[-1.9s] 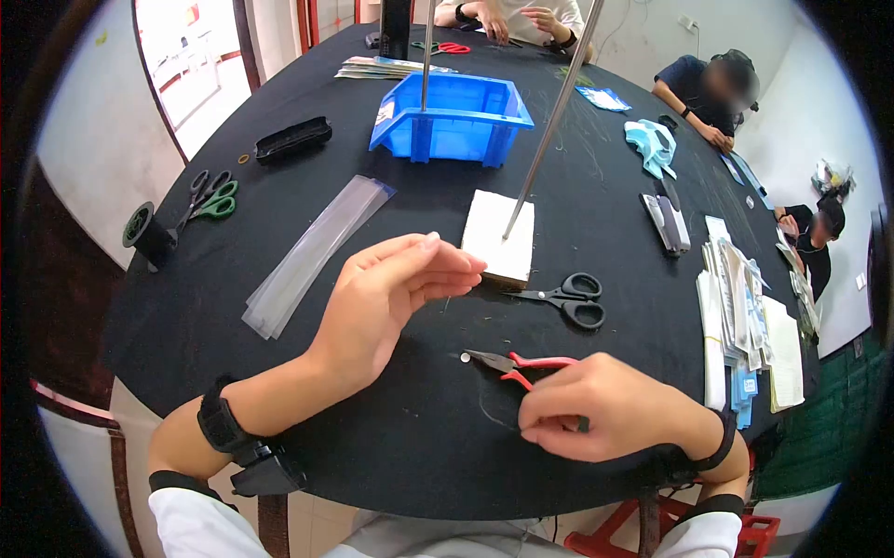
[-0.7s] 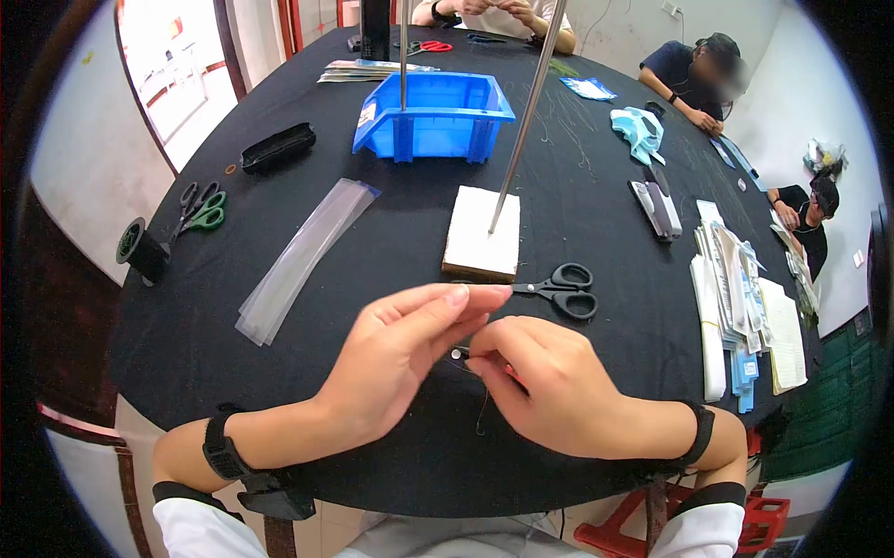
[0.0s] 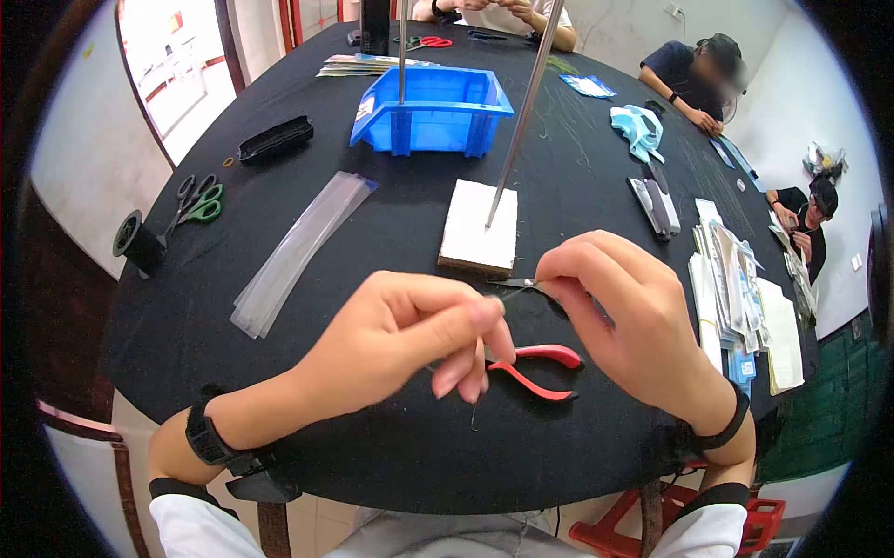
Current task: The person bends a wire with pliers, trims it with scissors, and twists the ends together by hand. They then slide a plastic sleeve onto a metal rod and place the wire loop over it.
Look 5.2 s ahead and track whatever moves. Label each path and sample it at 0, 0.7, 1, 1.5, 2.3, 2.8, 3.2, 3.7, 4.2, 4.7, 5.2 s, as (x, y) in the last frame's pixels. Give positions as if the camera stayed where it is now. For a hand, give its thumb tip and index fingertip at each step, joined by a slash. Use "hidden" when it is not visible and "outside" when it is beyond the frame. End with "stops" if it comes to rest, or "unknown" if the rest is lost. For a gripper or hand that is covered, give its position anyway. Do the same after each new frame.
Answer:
red and black needle-nose pliers: (520, 363) (520, 363) (520, 363) (520, 363) (508, 353) (521, 299) (517, 307) (526, 317) (529, 318) (533, 314) (530, 310)
thin green wire with hooked ends: (506, 296) (502, 342) (502, 344) (494, 351) (463, 303) (457, 291) (460, 297) (473, 312) (475, 314) (475, 313) (471, 306)
left hand: (483, 300)/(502, 348) (495, 347)/(508, 367) (496, 345)/(505, 376) (490, 352)/(498, 377) (455, 311)/(468, 336) (450, 295)/(463, 321) (455, 299)/(470, 327) (465, 309)/(476, 337) (467, 311)/(477, 340) (471, 313)/(479, 339) (463, 306)/(465, 310)
right hand: (557, 294)/(563, 277) (533, 356)/(528, 327) (526, 351)/(520, 324) (518, 357)/(511, 335) (537, 406)/(546, 372) (537, 333)/(535, 316) (539, 336)/(538, 319) (517, 354)/(542, 343) (518, 351)/(548, 342) (520, 347)/(551, 337) (536, 339)/(546, 326)

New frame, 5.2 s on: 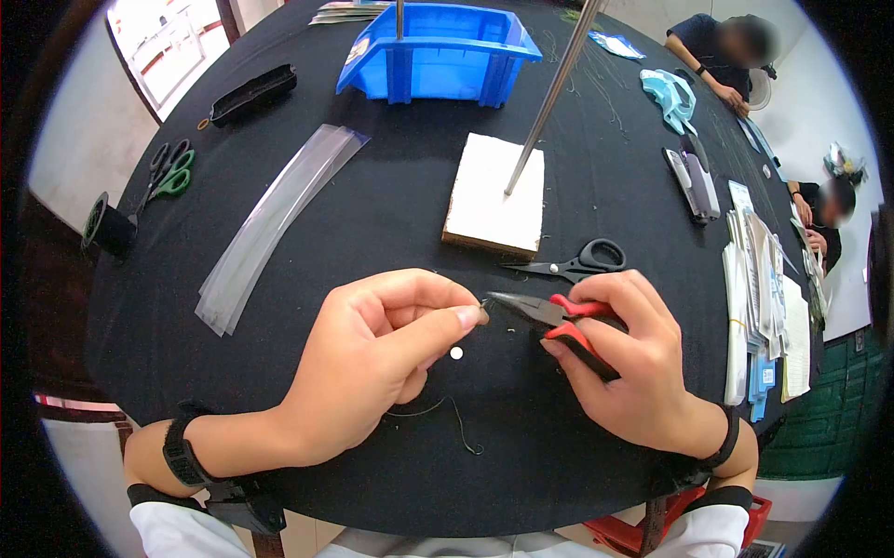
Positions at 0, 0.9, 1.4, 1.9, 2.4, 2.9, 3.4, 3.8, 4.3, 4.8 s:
red and black needle-nose pliers: (563, 318) (548, 364) (553, 371) (557, 372) (565, 376) (561, 371) (558, 375) (561, 378) (558, 377) (563, 371)
thin green wire with hooked ends: (483, 306) (496, 329) (501, 336) (506, 341) (504, 350) (508, 338) (505, 342) (507, 344) (511, 350) (513, 350)
left hand: (474, 313)/(476, 315) (475, 346)/(473, 332) (476, 353)/(476, 344) (473, 358)/(476, 346) (482, 370)/(482, 361) (489, 355)/(485, 340) (488, 358)/(486, 343) (492, 360)/(487, 349) (491, 366)/(487, 355) (492, 372)/(488, 361)
right hand: (563, 347)/(579, 334) (552, 407)/(525, 408) (542, 409)/(548, 410) (558, 408)/(549, 427) (554, 415)/(556, 403) (548, 412)/(547, 398) (551, 412)/(549, 416) (552, 416)/(555, 419) (551, 413)/(553, 423) (556, 404)/(557, 423)

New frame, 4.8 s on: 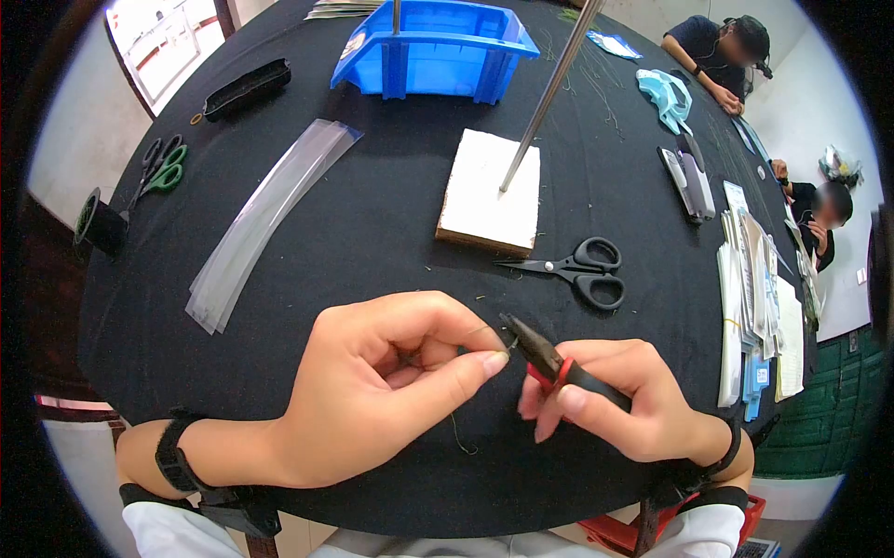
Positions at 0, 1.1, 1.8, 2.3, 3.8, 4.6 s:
red and black needle-nose pliers: (559, 370) (558, 367) (555, 368) (553, 370) (544, 383) (549, 381)
thin green wire with hooked ends: (508, 349) (508, 349) (504, 343) (497, 333) (478, 336) (505, 342)
left hand: (487, 371)/(483, 360) (486, 367)/(480, 359) (485, 360)/(484, 341) (474, 347)/(469, 329) (465, 358)/(496, 345) (473, 350)/(489, 336)
right hand: (553, 404)/(553, 423) (553, 401)/(555, 422) (536, 410)/(540, 390) (532, 413)/(538, 389) (537, 423)/(535, 431) (543, 419)/(538, 434)

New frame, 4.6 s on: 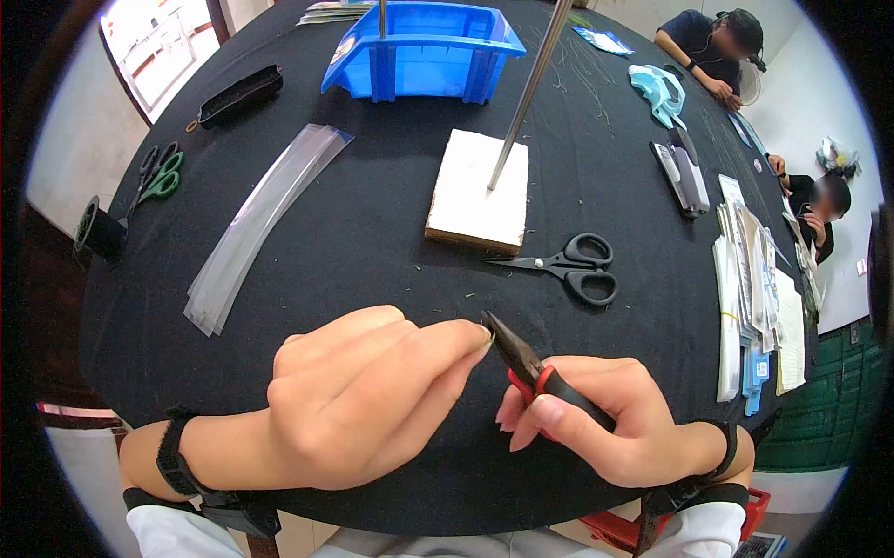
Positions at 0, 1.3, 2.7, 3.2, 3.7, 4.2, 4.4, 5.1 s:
red and black needle-nose pliers: (536, 377) (537, 369) (527, 375) (531, 381) (541, 371) (548, 366) (549, 364) (567, 354)
thin green wire with hooked ends: (490, 338) (483, 329) (477, 324) (477, 328) (480, 321) (478, 327) (479, 334) (502, 395)
left hand: (458, 346)/(471, 331) (463, 335)/(459, 331) (434, 331)/(463, 314) (447, 342)/(469, 330) (456, 334)/(453, 320) (463, 344)/(462, 332) (470, 350)/(462, 340) (494, 399)/(493, 395)
right hand: (531, 415)/(527, 430) (518, 410)/(526, 391) (518, 425)/(520, 413) (520, 423)/(529, 415) (543, 402)/(539, 424) (547, 411)/(540, 394) (553, 404)/(545, 400) (538, 388)/(524, 363)

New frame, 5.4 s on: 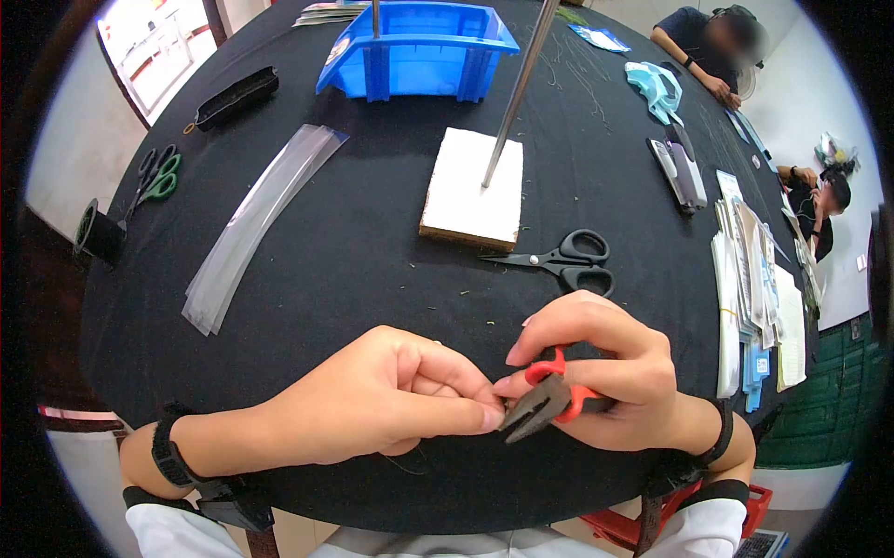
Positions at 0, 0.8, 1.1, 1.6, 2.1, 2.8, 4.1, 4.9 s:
red and black needle-nose pliers: (555, 395) (554, 322) (543, 318) (546, 334) (546, 336) (552, 330) (564, 315) (555, 316)
thin green wire with hooked ends: (503, 409) (479, 331) (462, 304) (477, 312) (470, 317) (476, 322) (478, 331) (491, 316)
left hand: (489, 420)/(495, 412) (462, 333)/(467, 341) (442, 307)/(455, 317) (449, 316)/(463, 330) (448, 315)/(458, 336) (456, 331)/(454, 357) (476, 368)/(473, 409) (458, 386)/(436, 457)
right hand: (524, 412)/(518, 391) (549, 355)/(547, 332) (539, 359)/(547, 324) (533, 370)/(556, 352) (528, 370)/(555, 355) (531, 368)/(553, 356) (543, 352)/(549, 345) (535, 349)/(544, 344)

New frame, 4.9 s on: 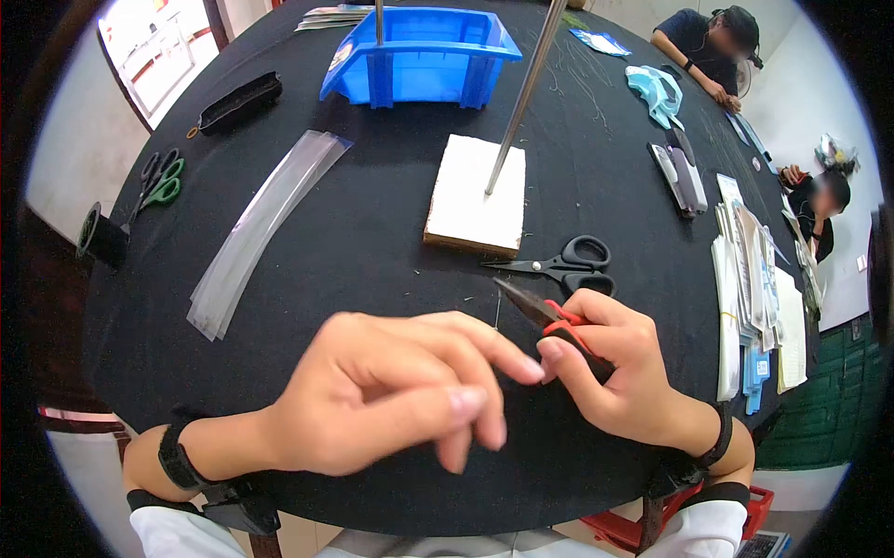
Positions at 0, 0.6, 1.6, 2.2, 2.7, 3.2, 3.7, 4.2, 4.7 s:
red and black needle-nose pliers: (557, 322) (548, 342) hidden (546, 346) (544, 346) (539, 343) (525, 369) (519, 401) (519, 401)
thin green wire with hooked ends: (496, 324) (481, 330) (471, 328) (477, 334) (475, 338) (431, 300) (428, 282) (488, 334) (494, 332)
left hand: (466, 392)/(443, 460) (462, 326)/(452, 427) (463, 332)/(486, 357) (469, 339)/(480, 372) (469, 344)/(477, 382) (461, 330)/(460, 321) (453, 319)/(456, 312) (495, 386)/(492, 377) (494, 392)/(495, 385)
right hand: (538, 354)/(547, 349) (528, 381)/(541, 368) unknown

